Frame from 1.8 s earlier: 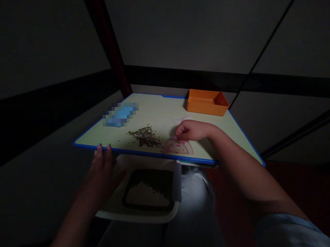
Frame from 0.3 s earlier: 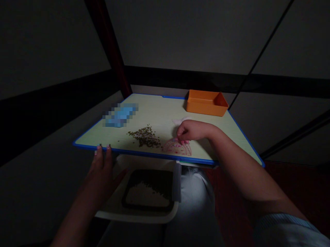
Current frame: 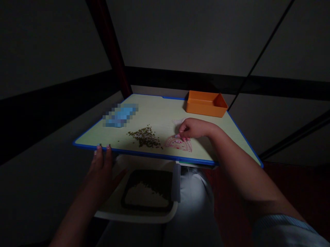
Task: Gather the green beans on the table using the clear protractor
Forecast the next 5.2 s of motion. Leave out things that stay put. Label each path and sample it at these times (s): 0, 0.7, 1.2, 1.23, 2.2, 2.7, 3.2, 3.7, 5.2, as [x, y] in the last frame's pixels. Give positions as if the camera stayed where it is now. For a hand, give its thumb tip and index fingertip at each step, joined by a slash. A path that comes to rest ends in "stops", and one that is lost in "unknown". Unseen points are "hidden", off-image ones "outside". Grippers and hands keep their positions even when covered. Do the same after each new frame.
right hand: [180, 138]/[184, 142] [177, 138]/[182, 143] [174, 141]/[181, 145] [175, 141]/[181, 145] [176, 142]/[182, 146] [175, 141]/[182, 145] [175, 141]/[182, 145] [174, 143]/[182, 147] [174, 137]/[181, 142]

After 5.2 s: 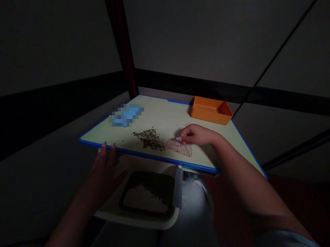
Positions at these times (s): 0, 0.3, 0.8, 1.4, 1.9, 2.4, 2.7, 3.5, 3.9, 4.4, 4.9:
clear pink protractor: [179, 148] [179, 149] [179, 150] [178, 149] [178, 149] [176, 152] [178, 149] [180, 147] [179, 143] [183, 137] [181, 140]
right hand: [179, 141]/[186, 146] [179, 143]/[186, 148] [178, 145]/[186, 149] [177, 143]/[184, 149] [177, 143]/[183, 149] [177, 146]/[183, 152] [180, 142]/[185, 148] [180, 141]/[187, 146] [181, 137]/[186, 143] [185, 131]/[190, 135] [181, 132]/[188, 139]

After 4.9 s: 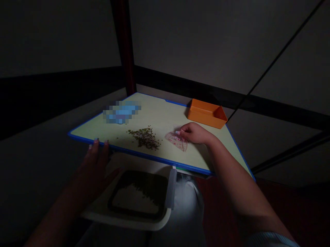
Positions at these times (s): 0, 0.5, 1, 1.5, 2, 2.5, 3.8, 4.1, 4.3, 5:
clear pink protractor: [177, 141] [180, 133] [181, 133] [179, 135] [182, 131] [179, 133] [183, 123] [195, 129] [188, 171] [170, 184]
right hand: [178, 133]/[183, 140] [185, 126]/[188, 131] [184, 126]/[188, 131] [182, 128]/[185, 133] [185, 125]/[188, 130] [182, 126]/[185, 133] [187, 115]/[190, 124] [202, 123]/[204, 135] [197, 161]/[199, 175] [181, 181]/[176, 193]

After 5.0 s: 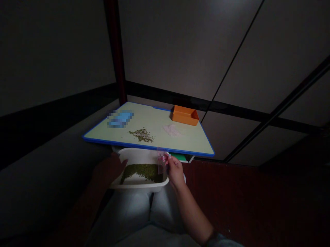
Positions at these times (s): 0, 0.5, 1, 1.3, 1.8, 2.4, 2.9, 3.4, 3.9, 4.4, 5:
clear pink protractor: [163, 159] [170, 160] [165, 160] [159, 162] [161, 164] [162, 151] [132, 137] [130, 136] [142, 135] [147, 141] [149, 135]
white plastic tub of beans: [139, 170] [143, 169] [147, 168] [141, 169] [143, 169] [148, 170] [145, 171] [141, 171] [143, 172] [144, 172] [146, 172]
pile of green beans: [142, 135] [142, 135] [142, 135] [142, 135] [142, 135] [142, 135] [133, 137] [132, 136] [141, 133] stops
right hand: [170, 156]/[167, 165] [177, 155]/[176, 163] [171, 155]/[171, 164] [165, 157]/[165, 166] [167, 159]/[166, 167] [168, 149]/[168, 156] [136, 131]/[139, 134] [131, 131]/[137, 132] [143, 130]/[147, 131] [149, 136]/[152, 139] [150, 130]/[153, 132]

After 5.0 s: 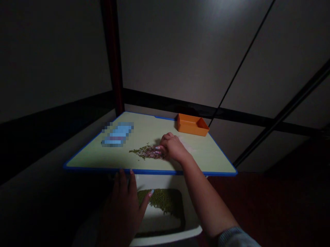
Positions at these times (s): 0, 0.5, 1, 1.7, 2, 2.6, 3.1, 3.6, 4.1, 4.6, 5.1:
clear pink protractor: [157, 152] [156, 152] [148, 152] [169, 144] [163, 148] [166, 152] [171, 147] [166, 146] [169, 147] [173, 144] [178, 141]
left hand: [148, 192]/[132, 172] [148, 192]/[131, 173] [148, 192]/[131, 173] [150, 195]/[136, 173] [151, 194]/[137, 173] [155, 193]/[141, 172] [158, 195]/[142, 172] stops
right hand: [158, 147]/[161, 148] [159, 145]/[159, 147] [151, 149]/[155, 149] [173, 141]/[174, 142] [168, 143]/[170, 143] [171, 151]/[172, 147] [177, 145]/[178, 147] [172, 144]/[173, 145] [175, 146]/[176, 148] [179, 138]/[179, 138] [183, 138]/[185, 136]

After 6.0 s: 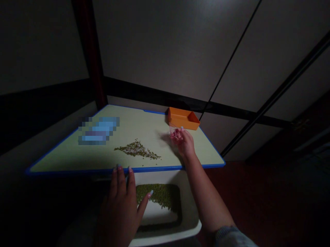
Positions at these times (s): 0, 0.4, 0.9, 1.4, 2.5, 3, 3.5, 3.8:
clear pink protractor: [176, 135] [161, 141] [159, 147] [159, 147] [163, 147] [159, 147] [162, 150] [164, 151]
right hand: [179, 131]/[178, 131] [168, 140]/[161, 135] [165, 145]/[157, 144] [166, 146]/[159, 145] [169, 145]/[162, 144] [166, 146]/[159, 144] [165, 146]/[160, 147] [168, 148]/[163, 148]

